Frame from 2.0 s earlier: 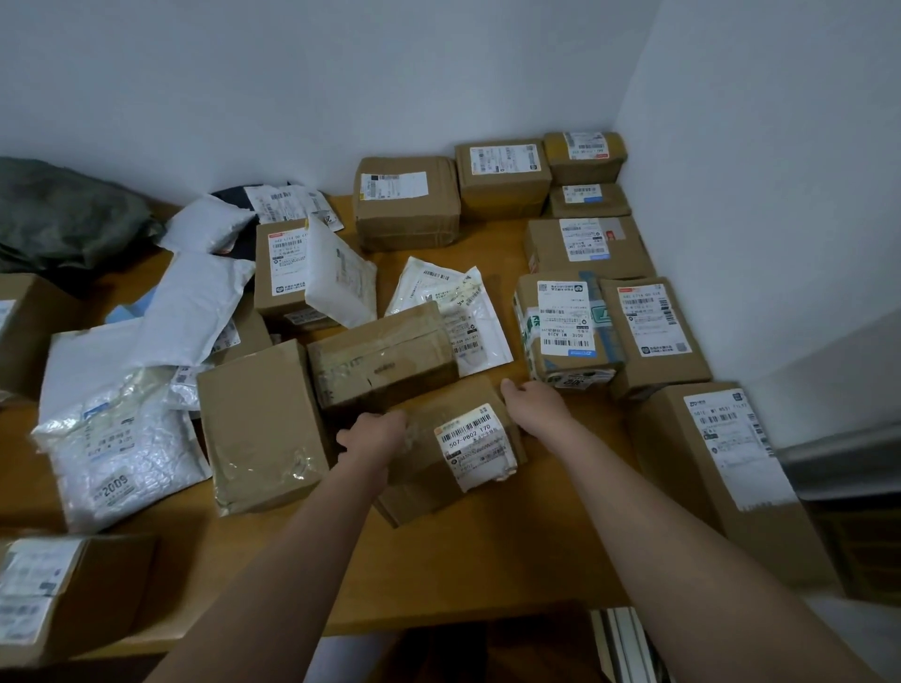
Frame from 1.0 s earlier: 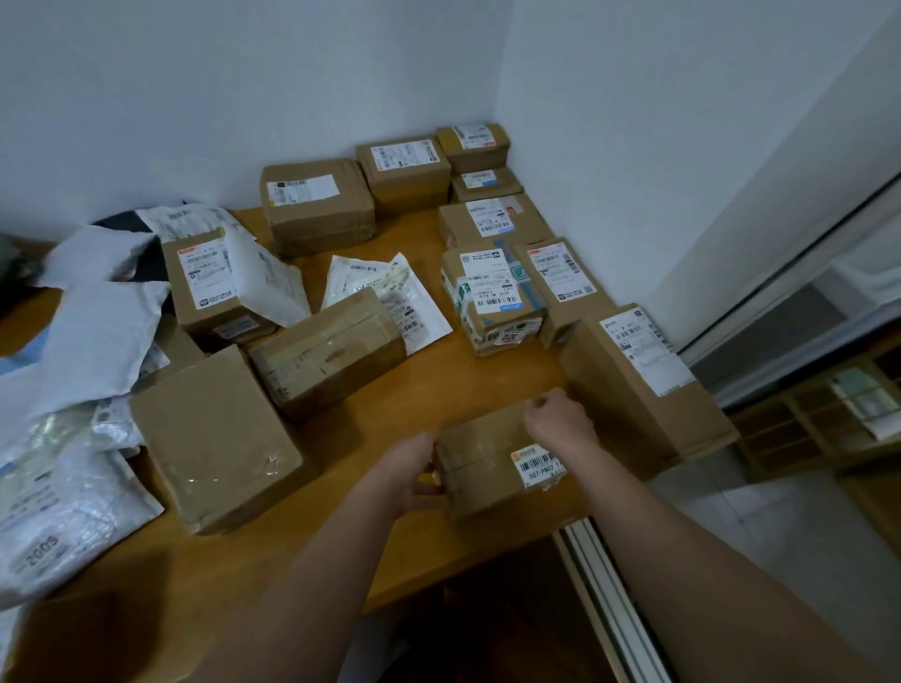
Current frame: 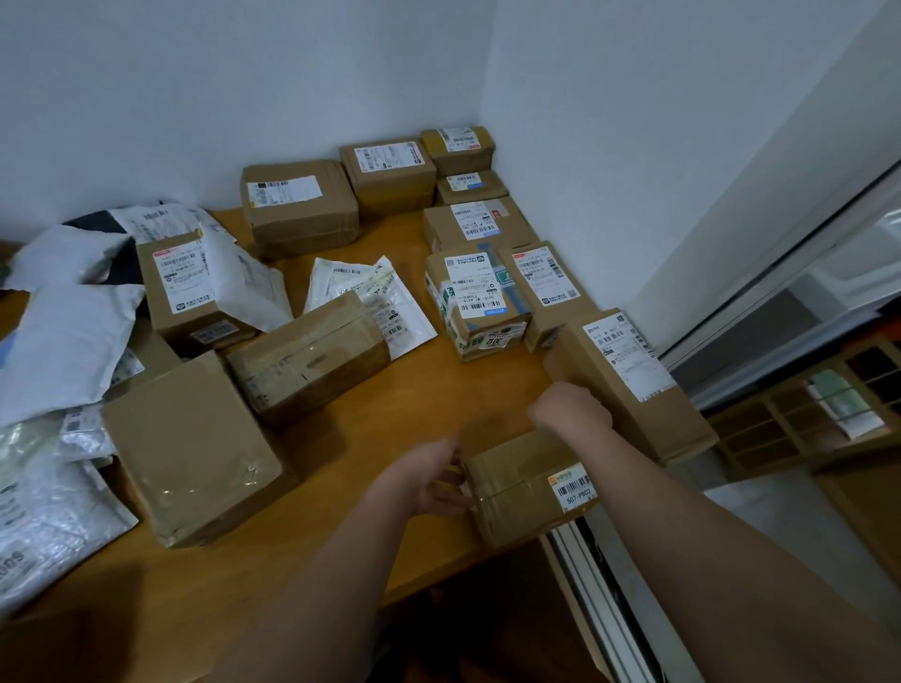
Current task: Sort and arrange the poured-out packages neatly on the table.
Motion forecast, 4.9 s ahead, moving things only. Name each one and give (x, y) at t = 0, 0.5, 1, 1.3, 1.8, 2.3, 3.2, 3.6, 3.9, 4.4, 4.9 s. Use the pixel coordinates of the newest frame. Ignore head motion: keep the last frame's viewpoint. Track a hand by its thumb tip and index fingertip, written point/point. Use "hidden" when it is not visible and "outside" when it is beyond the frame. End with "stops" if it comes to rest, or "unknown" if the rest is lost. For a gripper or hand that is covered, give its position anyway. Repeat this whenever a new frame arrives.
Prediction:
box with blue-green tape: (477, 300) (477, 300) (471, 294) (466, 328) (491, 390) (514, 397) (513, 388) stops
left hand: (462, 446)/(463, 461) (396, 390)/(404, 396) (410, 347)/(417, 357) (426, 336)/(428, 336) (427, 358)/(432, 369) (455, 371)/(462, 381) (454, 397)/(445, 430) (467, 418)/(455, 456) (472, 428)/(470, 457) (423, 407)/(433, 422) (326, 352)/(324, 360)
right hand: (541, 411)/(548, 415) (469, 356)/(464, 364) (491, 289)/(504, 285) (484, 274)/(494, 257) (488, 304)/(504, 316) (513, 331)/(525, 348) (483, 328)/(487, 335) (493, 319)/(494, 327) (474, 337)/(464, 341) (464, 342)/(465, 335) (369, 320)/(373, 311)

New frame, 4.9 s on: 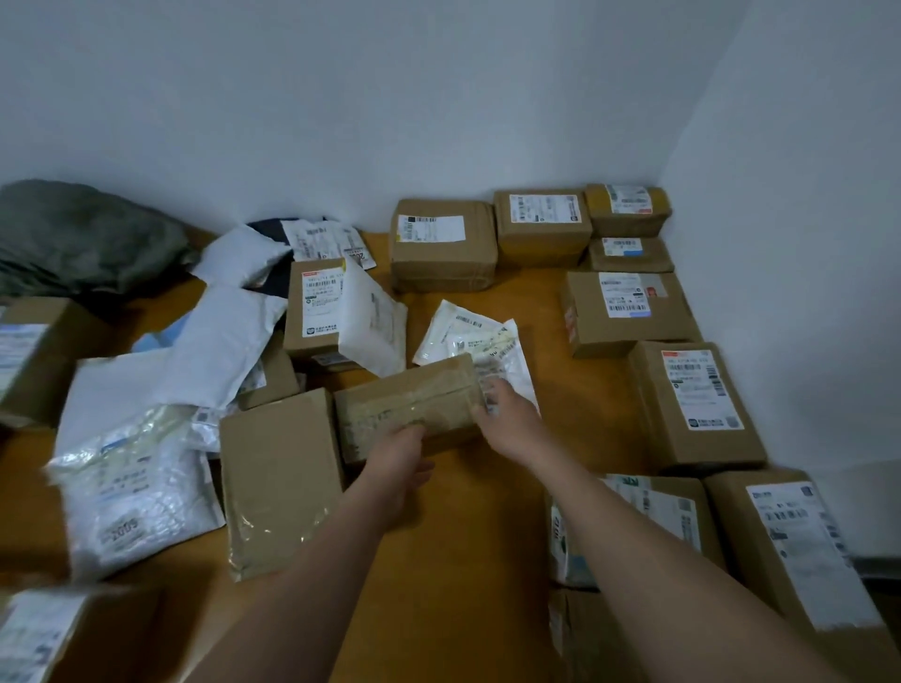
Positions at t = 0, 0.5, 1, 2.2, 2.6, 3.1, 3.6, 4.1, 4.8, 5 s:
long brown box with blue-marked label: (408, 408) (420, 417) (418, 415) (473, 401) (458, 432) (461, 508) (487, 576) (510, 585) (526, 567) (526, 567)
flat white labeled envelope: (496, 359) (496, 359) (472, 340) (462, 328) stops
left hand: (422, 424)/(418, 426) (392, 380)/(399, 377) (395, 369)/(400, 370) (397, 376)/(410, 391) (393, 370)/(401, 380) (417, 428)/(427, 442) (445, 472)/(449, 498) (463, 492)/(467, 514) (395, 462)/(406, 467) (272, 451)/(285, 444)
right hand: (475, 399)/(481, 386) (505, 392)/(515, 383) (480, 330)/(476, 335) (546, 362)/(544, 376) (495, 383)/(501, 390) (478, 418)/(476, 410) (487, 446)/(491, 444) (490, 463)/(492, 460) (454, 455)/(458, 450) (371, 465)/(378, 459)

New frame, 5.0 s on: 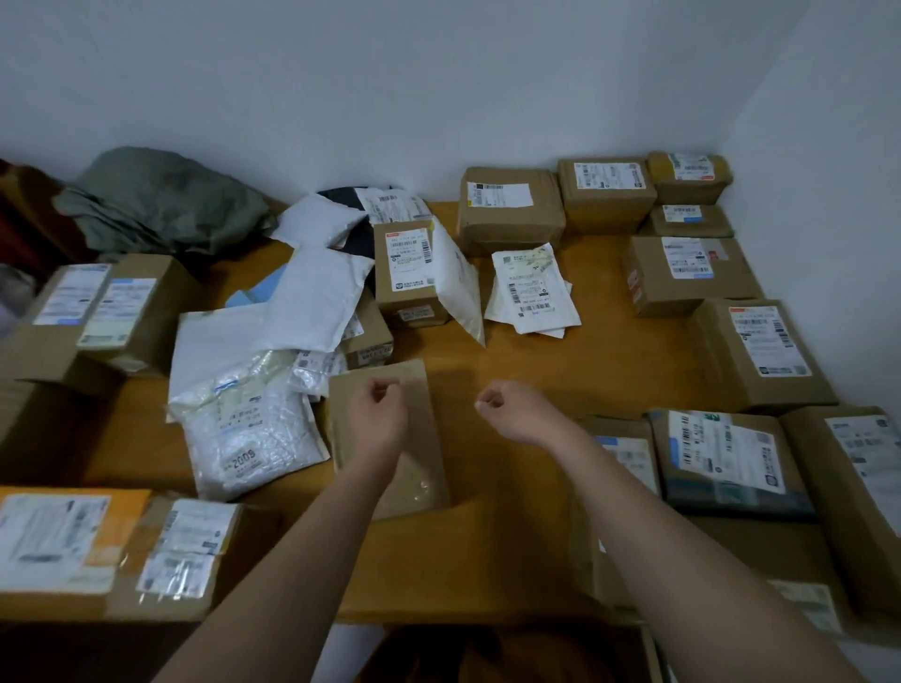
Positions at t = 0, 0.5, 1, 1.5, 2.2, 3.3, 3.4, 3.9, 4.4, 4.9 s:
brown box marked 4432: (391, 439) (396, 440) (433, 433) (404, 438) (408, 448) (374, 531) (370, 534) (348, 543) (348, 549) (348, 556)
left hand: (390, 383)/(400, 379) (307, 398)/(331, 413) (332, 407)/(355, 422) (336, 376)/(358, 378) (341, 409)/(354, 420) (323, 414)/(329, 445) (318, 417)/(325, 446) (306, 416)/(312, 446) (300, 412)/(305, 442) (314, 407)/(324, 425)
right hand: (476, 399)/(476, 397) (417, 417)/(429, 405) (457, 392)/(457, 396) (500, 401)/(507, 387) (420, 385)/(437, 367) (396, 459)/(415, 461) (391, 463)/(412, 470) (374, 472)/(401, 479) (374, 474)/(403, 476) (386, 445)/(413, 449)

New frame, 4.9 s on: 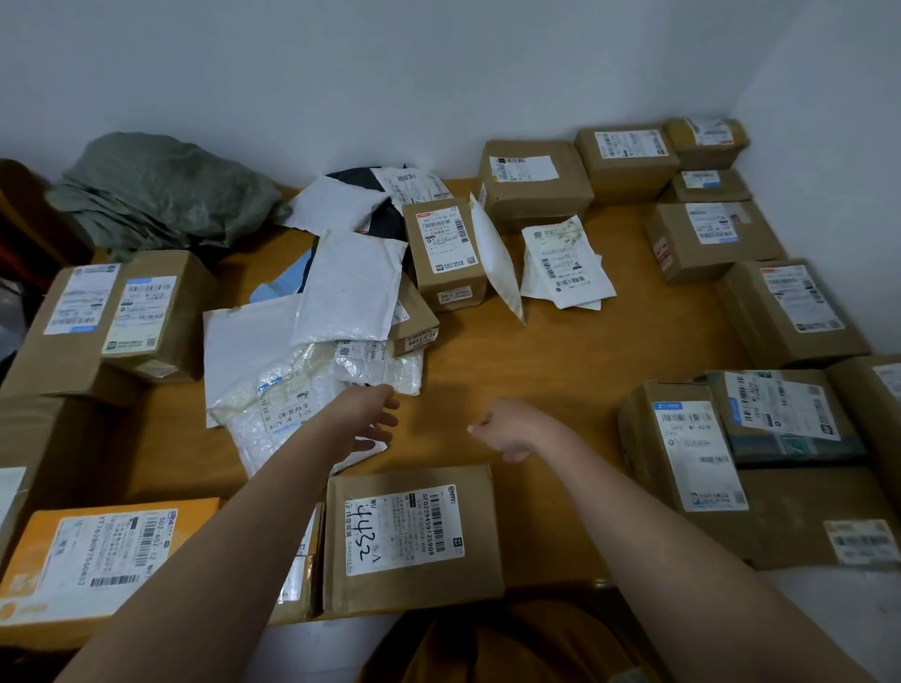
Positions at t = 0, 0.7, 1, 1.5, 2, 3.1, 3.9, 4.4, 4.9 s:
small white padded mailer: (496, 256) (496, 256) (518, 248) (550, 275) stops
small brown box: (412, 318) (412, 318) (415, 306) (399, 315) (489, 390) (528, 409) (545, 470) (443, 338) (455, 342)
left hand: (392, 393)/(401, 411) (471, 342)/(477, 350) (442, 314)/(432, 313) (381, 314)/(373, 320) (422, 336)/(435, 349) (461, 353)/(480, 378) (473, 375)/(483, 389) (420, 332)/(429, 334) (434, 236)/(446, 240)
right hand: (469, 425)/(488, 428) (511, 328)/(499, 321) (509, 322)/(517, 304) (436, 298)/(442, 296) (521, 330)/(522, 341) (550, 348)/(562, 362) (548, 480)/(539, 391) (501, 320)/(510, 300) (475, 242)/(480, 233)

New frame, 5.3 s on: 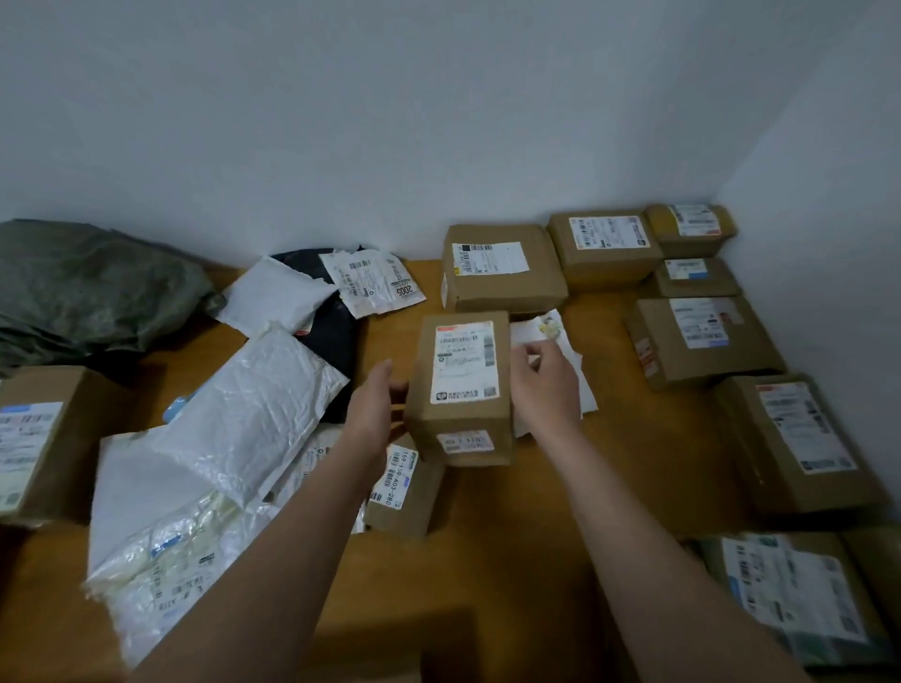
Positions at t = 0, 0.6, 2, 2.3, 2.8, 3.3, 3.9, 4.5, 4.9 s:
brown box with red-logo label: (463, 384) (500, 520) (570, 651) (571, 642) (515, 635) (522, 611) (527, 657) outside outside
left hand: (389, 367)/(419, 391) (470, 491)/(444, 518) (520, 575)/(521, 591) (500, 574)/(503, 590) (450, 551)/(463, 563) (458, 549)/(468, 564) (481, 573)/(483, 598) (471, 558)/(475, 573) (381, 514)/(366, 513)
right hand: (520, 340)/(520, 341) (527, 476)/(538, 445) (559, 561)/(547, 542) (529, 673)/(517, 573) (506, 612)/(496, 575) (528, 575)/(557, 600) (519, 596)/(517, 592) (516, 604)/(516, 593) (464, 527)/(464, 503)

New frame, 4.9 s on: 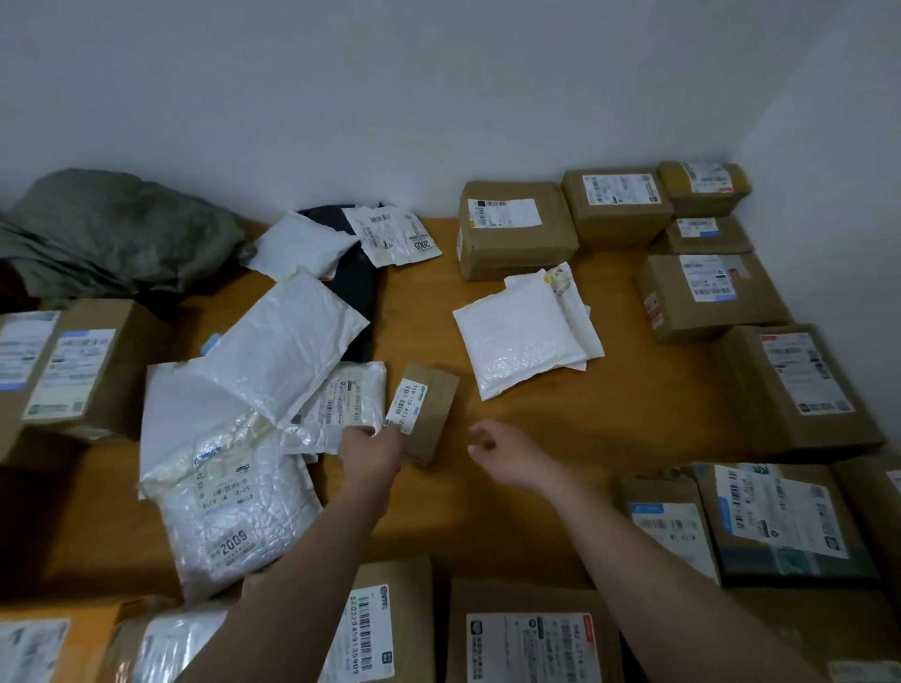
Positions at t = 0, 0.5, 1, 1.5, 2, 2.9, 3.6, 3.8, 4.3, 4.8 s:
small white padded mailer: (517, 335) (517, 335) (508, 320) (458, 329) (414, 344) stops
small brown box: (420, 411) (424, 425) (437, 415) (435, 422) (421, 441) (407, 488) stops
large white bubble mailer: (282, 348) (282, 348) (282, 348) (282, 348) (282, 348) (426, 313) (427, 328) (439, 322) (474, 337) (477, 343)
left hand: (392, 429)/(379, 430) (403, 445)/(411, 445) (411, 415)/(418, 421) (389, 402)/(398, 406) (375, 405)/(376, 402) (272, 348)/(283, 362) (368, 301)/(402, 319) (361, 322)/(380, 330) (376, 321)/(396, 324) (445, 356)/(448, 361)
right hand: (467, 441)/(467, 425) (473, 387)/(479, 378) (533, 349)/(535, 347) (523, 371)/(514, 364) (486, 390)/(479, 393) (440, 351)/(441, 345) (474, 351)/(457, 363) (482, 357)/(472, 362) (528, 378)/(523, 371) (558, 349)/(549, 363)

